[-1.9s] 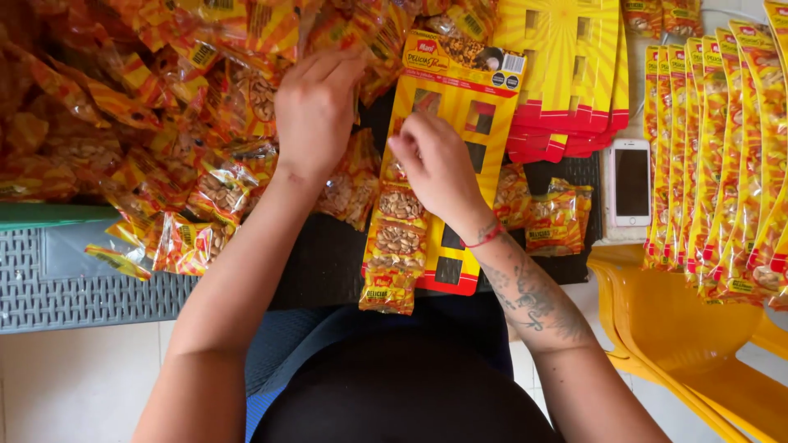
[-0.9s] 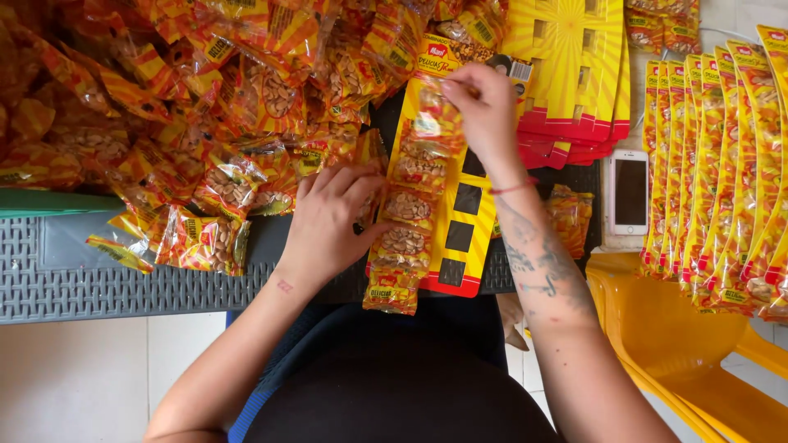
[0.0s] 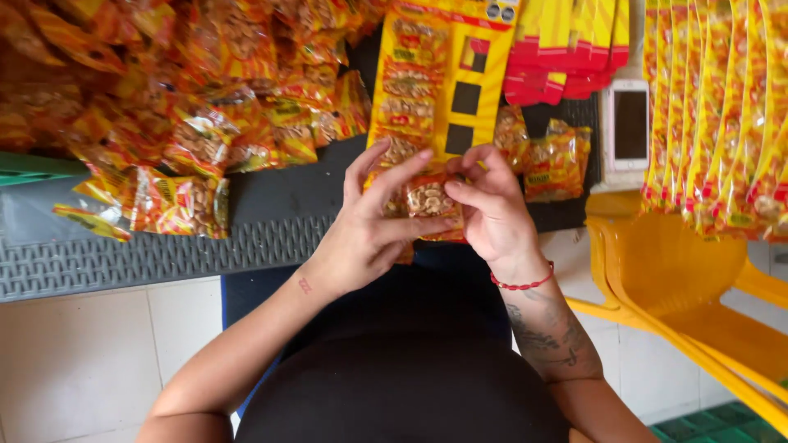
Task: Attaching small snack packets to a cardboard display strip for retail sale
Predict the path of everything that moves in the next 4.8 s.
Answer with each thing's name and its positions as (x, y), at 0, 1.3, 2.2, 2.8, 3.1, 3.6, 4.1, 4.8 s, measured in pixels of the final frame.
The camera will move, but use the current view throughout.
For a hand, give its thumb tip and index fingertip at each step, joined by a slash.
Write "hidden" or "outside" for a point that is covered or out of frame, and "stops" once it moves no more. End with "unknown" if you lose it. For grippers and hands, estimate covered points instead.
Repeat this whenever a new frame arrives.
peanut snack packet: (431, 206) (453, 228) (434, 231) (423, 218) (432, 227) stops
peanut snack packet: hidden hidden hidden hidden (305, 27) (404, 229) (430, 186) (431, 194)
left hand: (423, 227)/(447, 214) (425, 228)/(423, 170) (435, 127)/(401, 62) (299, 37)/(317, 12) (266, 33)/(281, 39) (411, 209)/(407, 199) (414, 141)/(404, 130) (296, 29)/(296, 52)
right hand: (446, 188)/(465, 165) (471, 207)/(505, 192) (410, 240)/(427, 212) (391, 230)/(415, 198) (434, 203)/(439, 181) (413, 205)/(415, 203) (446, 150)/(463, 147) (403, 151)/(404, 127)

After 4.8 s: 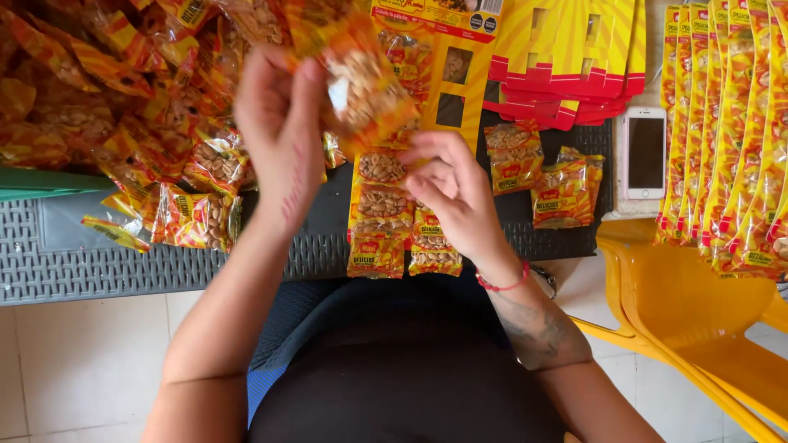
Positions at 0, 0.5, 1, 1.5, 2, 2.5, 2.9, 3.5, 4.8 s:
peanut snack packet: (359, 86) (429, 188) (441, 159) (433, 166) (438, 167) stops
peanut snack packet: hidden hidden hidden (306, 60) (381, 149) (424, 183) (454, 149) (448, 118) (451, 130)
peanut snack packet: hidden hidden hidden hidden hidden hidden hidden (337, 71) (455, 78)
left hand: (309, 64)/(308, 85) (424, 156)/(422, 171) (425, 114)/(417, 94) (299, 70)/(293, 60) (320, 141)/(327, 123) (420, 186)/(403, 168) (456, 116)/(465, 115) (339, 76)/(346, 36) (427, 32)/(453, 6)
right hand: (409, 177)/(411, 153) (447, 181)/(452, 171) (458, 136)/(472, 125) (394, 143)/(408, 145) (397, 139)/(390, 136) (449, 188)/(457, 179) (478, 116)/(491, 106) (431, 113)/(437, 92) (473, 49)/(478, 55)

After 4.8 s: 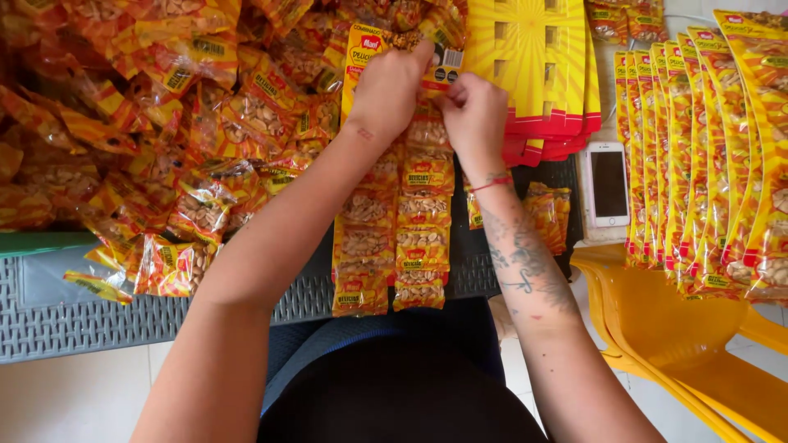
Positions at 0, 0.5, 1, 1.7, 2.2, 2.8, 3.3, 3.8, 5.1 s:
yellow cardboard display strip: (399, 166) (406, 171) (594, 35) outside outside outside hidden hidden hidden
yellow cardboard display strip: hidden (526, 31) (526, 31) (526, 31) (531, 13) outside (624, 138) (415, 189) (403, 188)
peanut snack packet: hidden hidden hidden hidden hidden hidden hidden (298, 173) (364, 298)
left hand: (400, 83)/(422, 61) (435, 89)/(430, 78) outside (383, 198)/(390, 188) (478, 156)/(474, 93) (481, 157)/(474, 91) (374, 185)/(363, 135) (293, 173)/(297, 174) (355, 260)/(339, 240)
right hand: (443, 97)/(447, 103) (464, 210)/(487, 188) (619, 95)/(687, 52) outside (568, 16)/outside outside (684, 162)/(711, 139) (461, 213)/(480, 195) (378, 273)/(383, 270)

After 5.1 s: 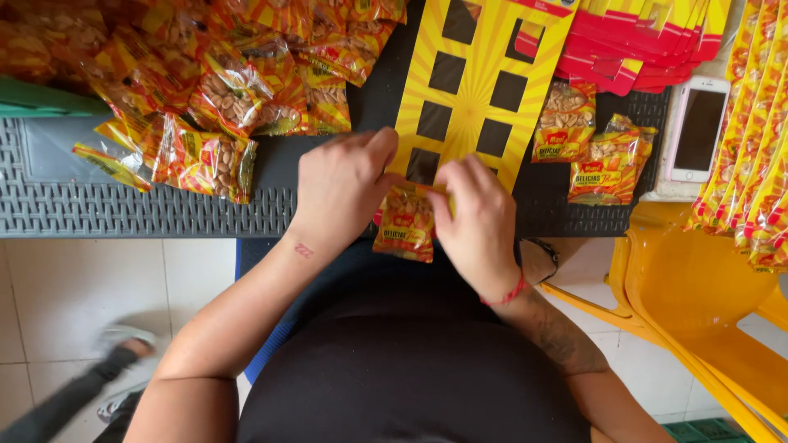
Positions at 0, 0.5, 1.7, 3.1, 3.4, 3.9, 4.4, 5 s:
peanut snack packet: hidden (421, 144) (415, 196) hidden (414, 198) stops
peanut snack packet: hidden hidden hidden (428, 182) (436, 156) (423, 146) (426, 153) (426, 153)
peanut snack packet: hidden hidden hidden outside outside outside (455, 109) (438, 87)
left hand: (399, 179)/(386, 153) (390, 176)/(397, 190) (407, 161)/(401, 160) (460, 207)/(448, 151) (424, 120)/(424, 121) (370, 1)/outside (427, 140)/(440, 156) (384, 120)/(386, 116)
right hand: (424, 197)/(433, 193) (455, 166)/(428, 152) (440, 171)/(439, 175) (444, 179)/(458, 162) (460, 129)/(480, 101) (404, 125)/(423, 114) (460, 104)/(466, 97) (453, 51)/(459, 49)

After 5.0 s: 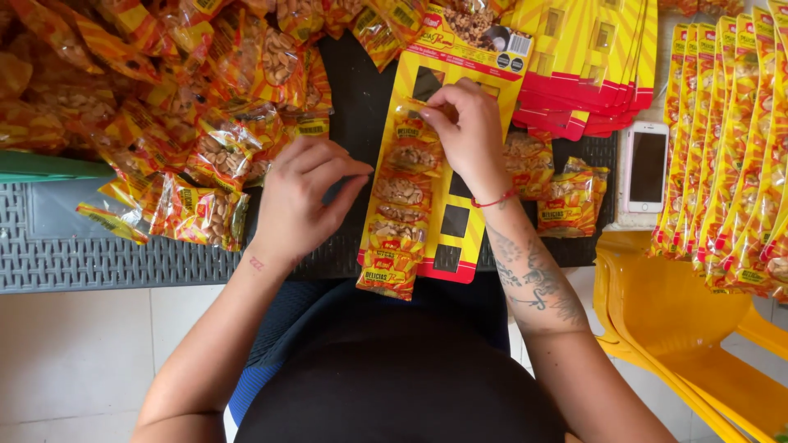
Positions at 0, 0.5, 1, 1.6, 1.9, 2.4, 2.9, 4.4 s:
peanut snack packet: hidden (322, 71) (437, 137) (415, 98) (420, 107) (427, 101) stops
peanut snack packet: (308, 133) (308, 133) (308, 133) (308, 133) (312, 151) (275, 173) (433, 249) (453, 286)
left hand: (365, 172)/(367, 169) (311, 87)/(312, 46) (379, 173)/(379, 165) (342, 177)/(315, 115) (325, 135)/(328, 125) (277, 168)/(276, 135) (426, 250)/(415, 246) (358, 164)/(393, 165)
right hand: (424, 109)/(430, 107) (395, 129)/(397, 115) (459, 111)/(459, 106) (401, 72)/(425, 76) (386, 105)/(403, 100) (426, 218)/(430, 200) (477, 225)/(477, 230) (490, 241)/(462, 219)

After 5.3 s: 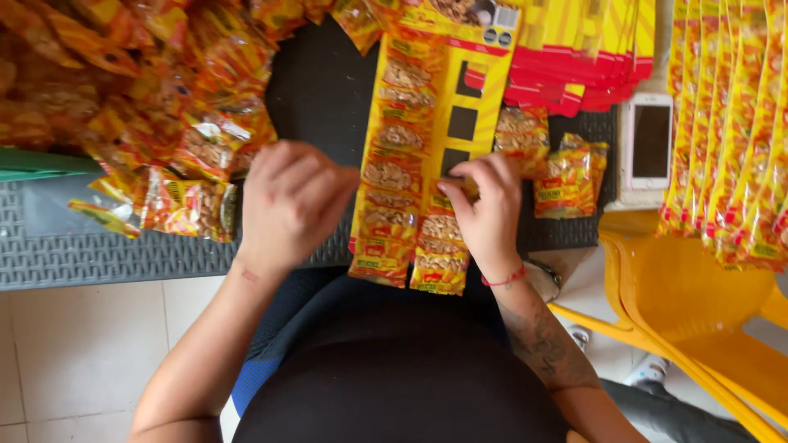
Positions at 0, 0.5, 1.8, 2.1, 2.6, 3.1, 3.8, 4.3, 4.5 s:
peanut snack packet: hidden outside (446, 178) (446, 187) stops
peanut snack packet: hidden hidden outside (418, 98) (308, 118) stops
peanut snack packet: hidden hidden hidden hidden outside (362, 88) (443, 196) (449, 134) (455, 132)
left hand: (354, 173)/(346, 179) (361, 18)/outside (350, 26)/outside (411, 109)/(415, 105) (278, 66)/(279, 24) (347, 69)/(350, 88) (446, 168)/(443, 166) (424, 74)/(432, 53) (319, 30)/outside
right hand: (442, 179)/(455, 178) (439, 208)/(447, 201) (434, 178)/(439, 143) (457, 152)/(465, 115) (437, 154)/(438, 137) (430, 162)/(434, 128) (457, 169)/(462, 156) (465, 120)/(467, 104) (432, 148)/(436, 112)

